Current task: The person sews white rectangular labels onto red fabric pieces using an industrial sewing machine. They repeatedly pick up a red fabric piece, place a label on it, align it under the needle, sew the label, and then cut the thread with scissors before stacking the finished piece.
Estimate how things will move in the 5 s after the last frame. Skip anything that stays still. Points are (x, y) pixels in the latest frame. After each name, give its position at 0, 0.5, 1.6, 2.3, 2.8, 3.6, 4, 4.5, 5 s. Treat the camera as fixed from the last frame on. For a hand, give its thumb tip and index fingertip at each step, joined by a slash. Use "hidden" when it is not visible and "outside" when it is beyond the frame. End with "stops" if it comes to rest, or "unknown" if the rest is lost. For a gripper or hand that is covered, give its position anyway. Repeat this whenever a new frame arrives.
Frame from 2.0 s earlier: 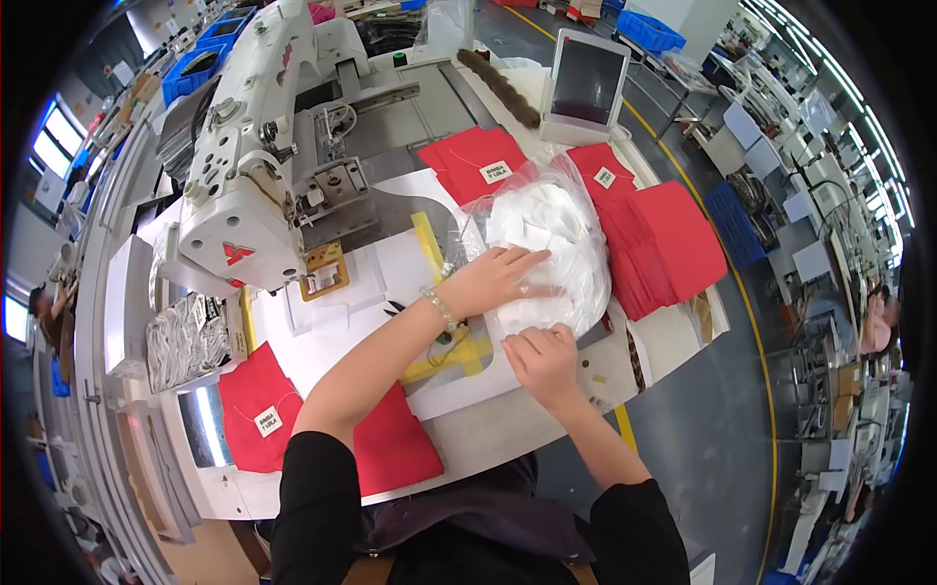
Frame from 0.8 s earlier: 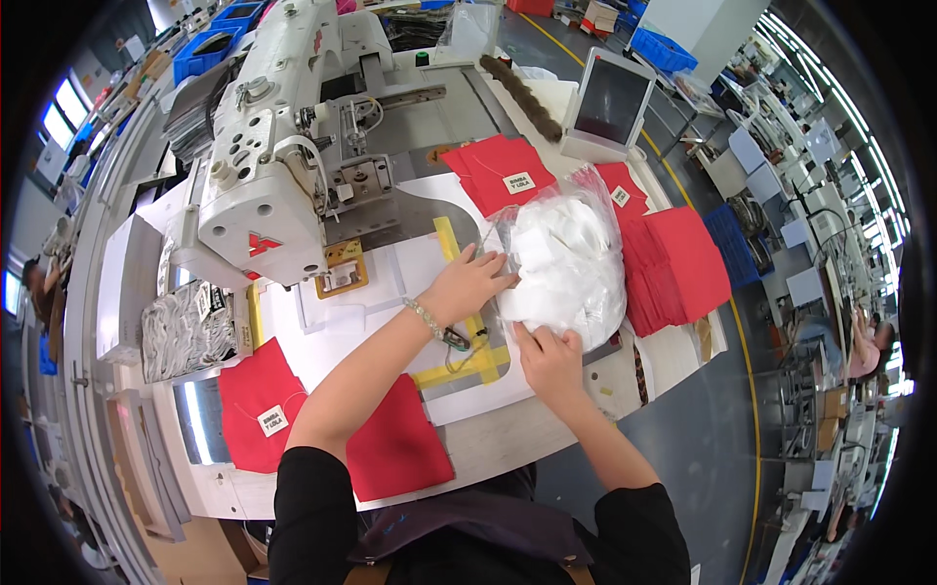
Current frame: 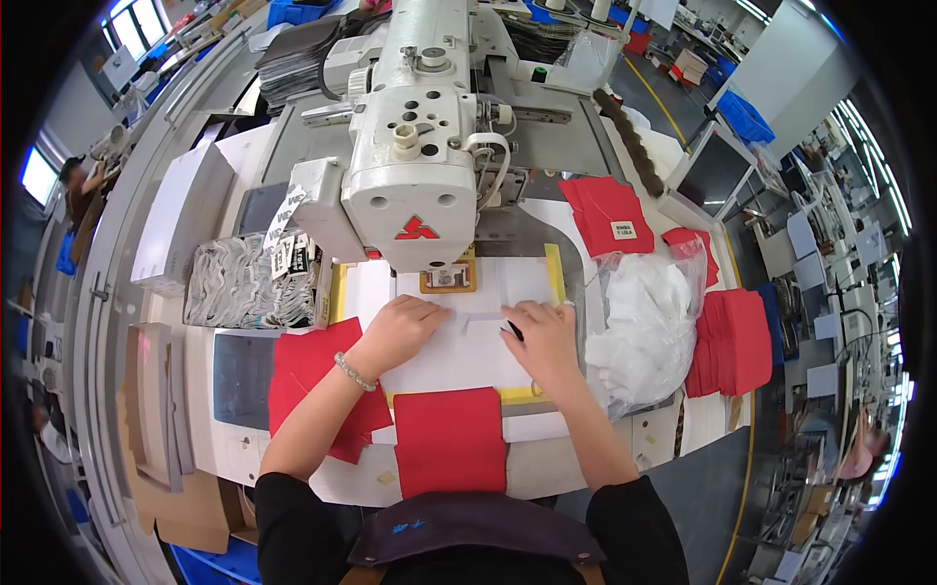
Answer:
thread snips with black blades: (517, 332) hidden hidden hidden hidden (516, 344) (562, 349) stops
thin white backing piece: (452, 314) (448, 311) (447, 309) (447, 286) (449, 285) stops
left hand: (431, 327)/(446, 312) (439, 322)/(441, 313) (438, 343)/(432, 306) (479, 338)/(465, 289) (479, 337)/(465, 287) (465, 332)/(472, 300) (472, 412)/(476, 392) (470, 412)/(477, 401) (467, 417)/(468, 413)
right hand: (505, 338)/(507, 314) (468, 321)/(465, 313) (476, 330)/(469, 302) (484, 326)/(479, 303) (485, 322)/(478, 298) (514, 361)/(520, 344) (560, 352)/(561, 343) (524, 428)/(508, 410) (523, 431)/(514, 410)

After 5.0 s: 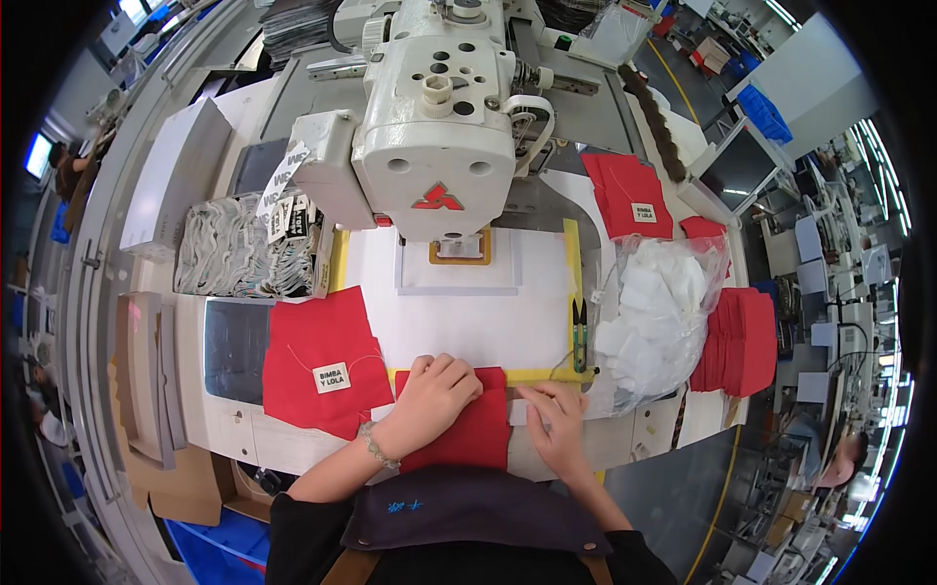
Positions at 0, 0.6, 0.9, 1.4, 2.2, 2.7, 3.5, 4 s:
red fabric piece: (458, 418) (458, 420) (494, 360) (511, 355) (500, 267) (459, 256) stops
left hand: (471, 395)/(473, 392) (473, 424)/(500, 416) (501, 430)/(529, 377) (450, 389)/(471, 373) (433, 297)/(450, 281) (415, 283)/(422, 263) (417, 302)/(408, 280) (415, 304)/(409, 285)
right hand: (528, 413)/(521, 391) (493, 451)/(472, 433) (516, 403)/(539, 342) (532, 389)/(556, 323) (518, 289)/(547, 232) (499, 293)/(491, 272) (494, 291)/(487, 274) (510, 298)/(507, 279)

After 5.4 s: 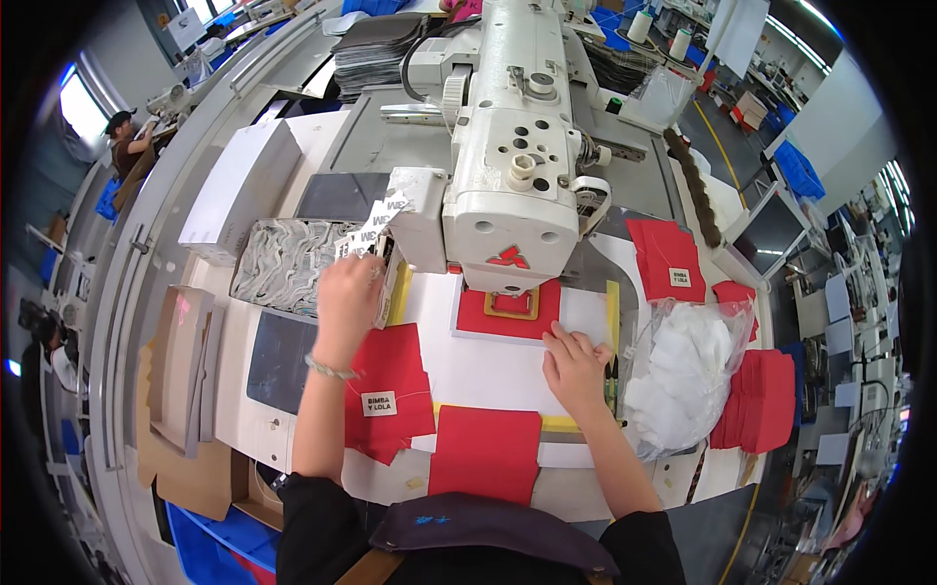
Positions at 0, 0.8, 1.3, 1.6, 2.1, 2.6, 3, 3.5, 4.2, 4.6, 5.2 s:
white printed brand label: hidden (349, 261) (482, 404) (500, 351) (503, 299) stops
left hand: (374, 281)/(374, 266) (348, 267)/(359, 257) (486, 390)/(505, 367) (486, 364)/(493, 345) (490, 337)/(503, 319) (494, 342)/(503, 311) (487, 342)/(500, 308) (485, 343)/(499, 307) (477, 339)/(478, 296) stops
right hand: (547, 356)/(548, 338) (539, 371)/(533, 353) (502, 403)/(493, 392) (515, 358)/(510, 348) (518, 313)/(513, 303) (522, 314)/(517, 303) (522, 315)/(518, 305) (534, 330)/(528, 312) (521, 331)/(509, 308) (515, 324)/(504, 307) (528, 321)/(512, 309)

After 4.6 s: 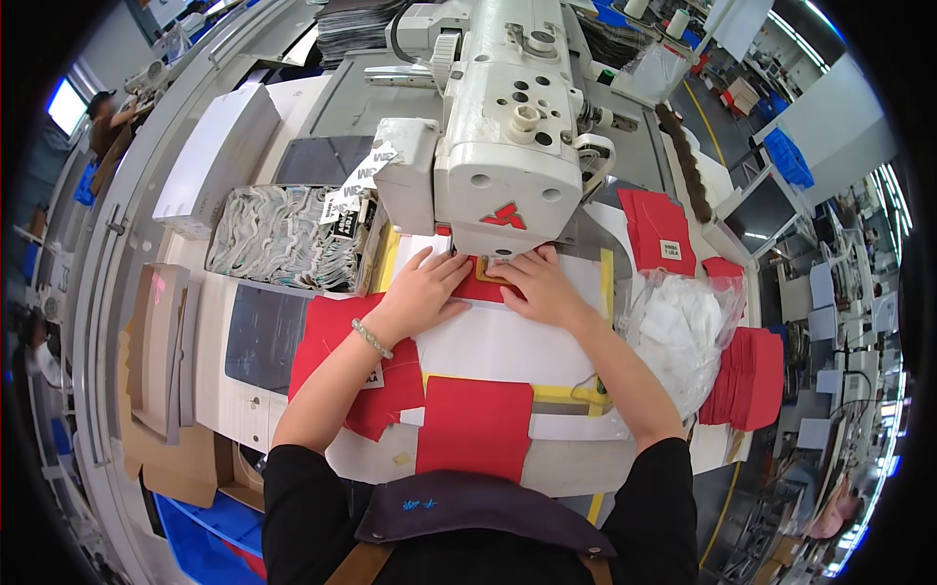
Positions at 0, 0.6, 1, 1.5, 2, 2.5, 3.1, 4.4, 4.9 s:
red fabric piece: (495, 278) (494, 277) (495, 276) (500, 276) (489, 261) (489, 262) (475, 269) (476, 272) (481, 257)
white printed brand label: (501, 266) (499, 268) (499, 269) (496, 270) (492, 266) (488, 262) (475, 265) (478, 270) hidden
left hand: (466, 307)/(467, 262) (467, 308)/(466, 264) (467, 309)/(466, 264) (464, 309)/(466, 265) (459, 292)/(463, 258) (460, 293)/(463, 258) (439, 297)/(445, 267) (451, 284)/(473, 274) (444, 271)/(459, 263)
right hand: (504, 292)/(494, 274) (518, 289)/(501, 276) (519, 295)/(500, 277) (516, 297)/(497, 278) (516, 282)/(498, 261) (525, 291)/(509, 269) (505, 303)/(492, 289) (500, 305)/(493, 290) (512, 299)/(505, 288)

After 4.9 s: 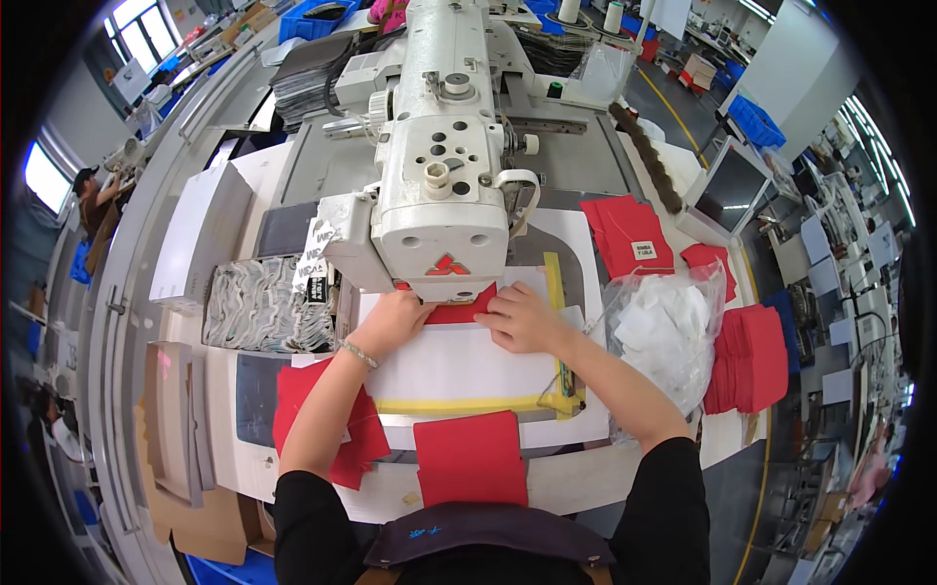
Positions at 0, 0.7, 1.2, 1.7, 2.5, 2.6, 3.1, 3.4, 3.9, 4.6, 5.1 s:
thread snips with black blades: (565, 379) (565, 379) (565, 379) (565, 379) (565, 379) (578, 375) (564, 388) (521, 381) (458, 374) (509, 378) (550, 407)
red fabric piece: (452, 298) (447, 302) (469, 309) (469, 310) (462, 359) (460, 360) (430, 376) (421, 413) (411, 423) (357, 378) (322, 456)
white printed brand label: hidden hidden (471, 302) (472, 302) (467, 377) (466, 378) (454, 387) (446, 419) (436, 422) (381, 439) (341, 449)
left hand: (425, 315)/(438, 305) (409, 318)/(409, 305) (429, 336)/(429, 328) (436, 341)/(436, 339) (421, 417)/(433, 405) (416, 414)/(431, 400) (432, 430)/(448, 421) (445, 467)/(463, 458) (435, 473)/(451, 461) (339, 369)/(342, 360) (310, 472)/(308, 465)
right hand: (493, 332)/(483, 322) (494, 325)/(490, 315) (524, 326)/(523, 321) (522, 330)/(517, 325) (542, 394)/(553, 388) (572, 383)/(589, 377) (584, 386)/(580, 371) (545, 368)/(537, 342) (484, 363)/(468, 349) (517, 366)/(521, 346) (556, 397)/(561, 379)

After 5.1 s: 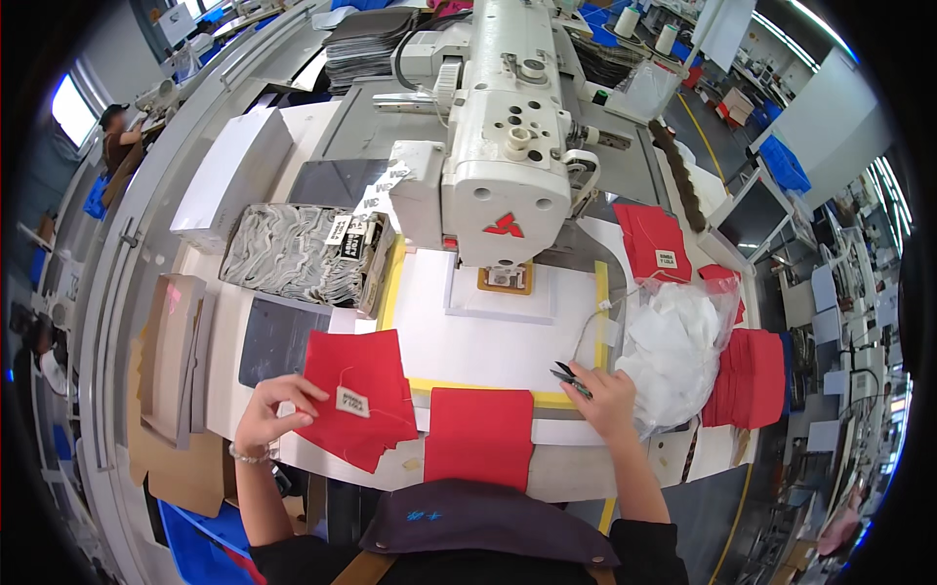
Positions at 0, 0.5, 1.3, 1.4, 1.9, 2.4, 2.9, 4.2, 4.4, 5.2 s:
thread snips with black blades: (574, 382) (573, 383) (573, 383) (573, 383) (573, 383) (573, 383) (573, 383) (596, 358) (599, 368) (599, 368)
red fabric piece: (359, 390) (364, 371) stops
thin white backing piece: hidden hidden (514, 365) (513, 354) (511, 311) (498, 308) (503, 282) stops
left hand: (313, 424)/(311, 417) (346, 386)/(345, 375) (501, 368)/(510, 363) (497, 355)/(503, 352) (491, 330)/(501, 320) (475, 336)/(484, 317) (507, 335)/(513, 294) (502, 409)/(512, 393) (501, 412)/(509, 400) (492, 430)/(496, 426)
right hand: (566, 385)/(574, 367) (603, 343)/(609, 329) (514, 378)/(521, 369) (512, 369)/(520, 361) (524, 324)/(523, 313) (515, 337)/(520, 305) (512, 331)/(519, 300) (581, 382)/(582, 365) (550, 418)/(543, 397) (542, 428)/(536, 407)

